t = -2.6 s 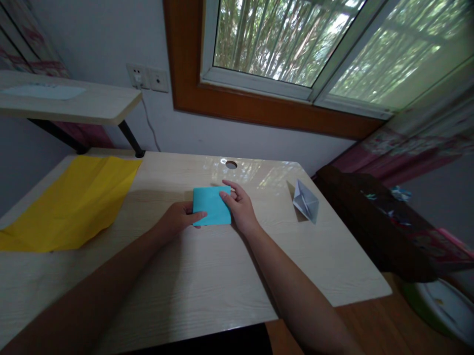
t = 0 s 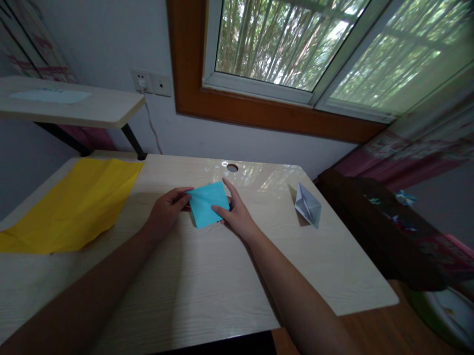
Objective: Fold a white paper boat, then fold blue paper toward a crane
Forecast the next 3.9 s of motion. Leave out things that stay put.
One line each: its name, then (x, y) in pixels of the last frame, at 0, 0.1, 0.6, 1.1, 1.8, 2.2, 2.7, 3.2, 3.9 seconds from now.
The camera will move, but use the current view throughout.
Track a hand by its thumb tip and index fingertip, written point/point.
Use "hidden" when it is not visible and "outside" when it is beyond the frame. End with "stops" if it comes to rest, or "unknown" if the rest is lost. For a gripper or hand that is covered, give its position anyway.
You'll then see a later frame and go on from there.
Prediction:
light blue folded origami paper: (209, 204) (208, 204) (208, 203) (213, 206) (211, 205) (211, 205) (212, 203) (204, 202) (199, 204)
left hand: (192, 195)/(193, 188) (192, 195)/(193, 189) (191, 194)/(192, 188) (197, 207)/(197, 194) (195, 200)/(196, 191) (196, 201)/(196, 194) (199, 209)/(197, 191) (198, 204)/(196, 193) (189, 195)/(188, 185)
right hand: (214, 208)/(224, 180) (215, 207)/(225, 179) (217, 203)/(214, 190) (219, 203)/(219, 189) (215, 208)/(217, 188) (215, 207)/(219, 185) (225, 195)/(231, 180) (216, 204)/(223, 183) (215, 204)/(215, 190)

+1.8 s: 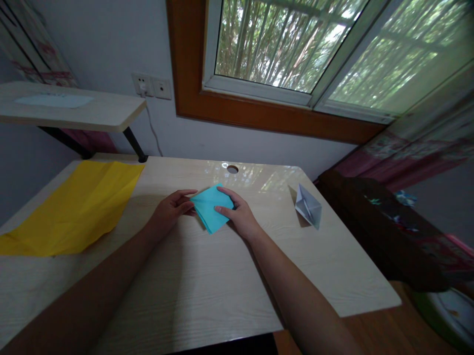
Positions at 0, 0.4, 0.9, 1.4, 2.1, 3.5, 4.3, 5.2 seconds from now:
light blue folded origami paper: (212, 207) (212, 207) (213, 205) (205, 204) (200, 206) (204, 212) stops
left hand: (196, 202)/(197, 193) (197, 203)/(197, 196) (200, 211)/(198, 193) (199, 206)/(197, 195) (190, 197)/(189, 187) (196, 202)/(199, 193) stops
right hand: (216, 210)/(218, 190) (216, 209)/(220, 187) (226, 197)/(232, 182) (217, 206)/(224, 184) (216, 206)/(216, 192) (218, 204)/(212, 194) stops

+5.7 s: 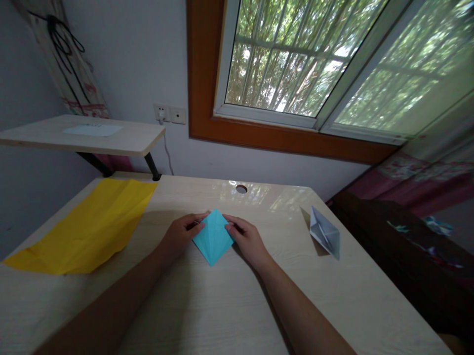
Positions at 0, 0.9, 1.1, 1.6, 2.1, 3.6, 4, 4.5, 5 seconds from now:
light blue folded origami paper: (213, 237) (210, 240) (207, 237) (213, 229) (213, 222) (213, 219) (218, 224) stops
left hand: (204, 224)/(208, 215) (204, 225)/(206, 214) (202, 221)/(202, 211) (202, 219)/(198, 203) (208, 224)/(187, 201) (207, 226)/(210, 222) (210, 233)/(214, 228) (213, 239)/(214, 235) (213, 239)/(211, 234)
right hand: (227, 226)/(222, 217) (223, 231)/(220, 219) (224, 230)/(222, 218) (231, 223)/(230, 213) (233, 221)/(234, 211) (226, 232)/(223, 225) (226, 228)/(228, 231) (228, 225)/(233, 224) (230, 223)/(236, 224)

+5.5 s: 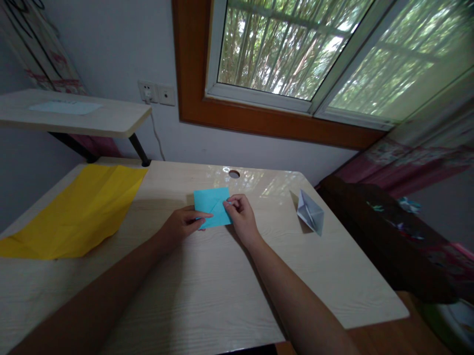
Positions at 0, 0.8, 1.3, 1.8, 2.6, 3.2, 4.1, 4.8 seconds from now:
light blue folded origami paper: (213, 208) (210, 209) (213, 209) (211, 219) stops
left hand: (205, 221)/(212, 217) (207, 224)/(211, 217) (207, 224)/(211, 214) (201, 218)/(206, 217) (210, 240)/(219, 225) (210, 240)/(216, 220) stops
right hand: (226, 203)/(229, 202) (222, 206)/(225, 200) (227, 202)/(228, 198) (220, 208)/(221, 202) (224, 208)/(220, 205) (218, 212)/(218, 210) stops

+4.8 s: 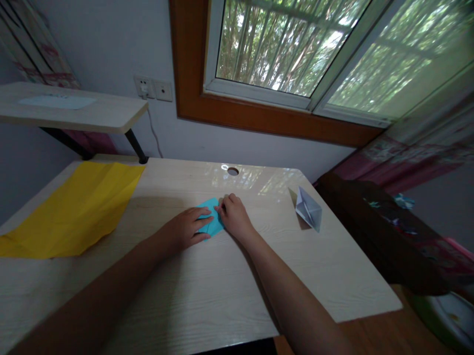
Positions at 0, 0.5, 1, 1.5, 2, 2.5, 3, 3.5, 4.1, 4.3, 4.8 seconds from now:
left hand: (208, 237)/(214, 220) (209, 239)/(220, 233) (208, 241)/(220, 232) (207, 236)/(217, 227) (205, 240)/(216, 234) (202, 232)/(213, 226) (200, 231)/(214, 223) (201, 231)/(215, 225) (202, 231)/(214, 226) (201, 230)/(214, 226) (187, 202)/(194, 198)
right hand: (218, 207)/(220, 208) (220, 206)/(222, 206) (224, 203)/(225, 204) (218, 207)/(225, 205) (222, 199)/(227, 202) (218, 210)/(227, 205) (215, 227)/(226, 214) (219, 211)/(227, 210) (222, 195)/(228, 198) (220, 197)/(222, 198) (211, 219)/(209, 211)

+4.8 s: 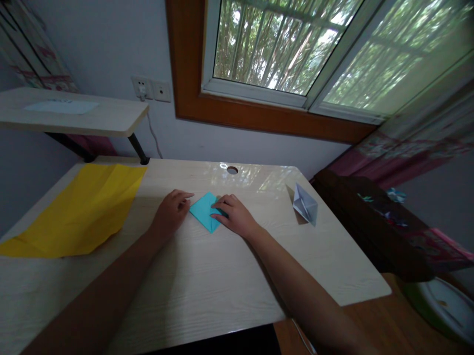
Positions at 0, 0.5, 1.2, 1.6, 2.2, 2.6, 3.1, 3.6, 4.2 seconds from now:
light blue folded origami paper: (208, 212) (208, 212) (207, 222) (207, 223) (205, 224) stops
left hand: (190, 201)/(196, 197) (189, 199)/(194, 194) (201, 219)/(207, 206) (202, 216)/(206, 203) (202, 216)/(200, 215) stops
right hand: (213, 217)/(211, 209) (214, 223)/(211, 212) (215, 232)/(212, 225) (215, 233)/(214, 226) (212, 237)/(205, 228) (215, 231)/(203, 235) (210, 236)/(205, 235) (206, 239)/(204, 233) (206, 243)/(204, 235)

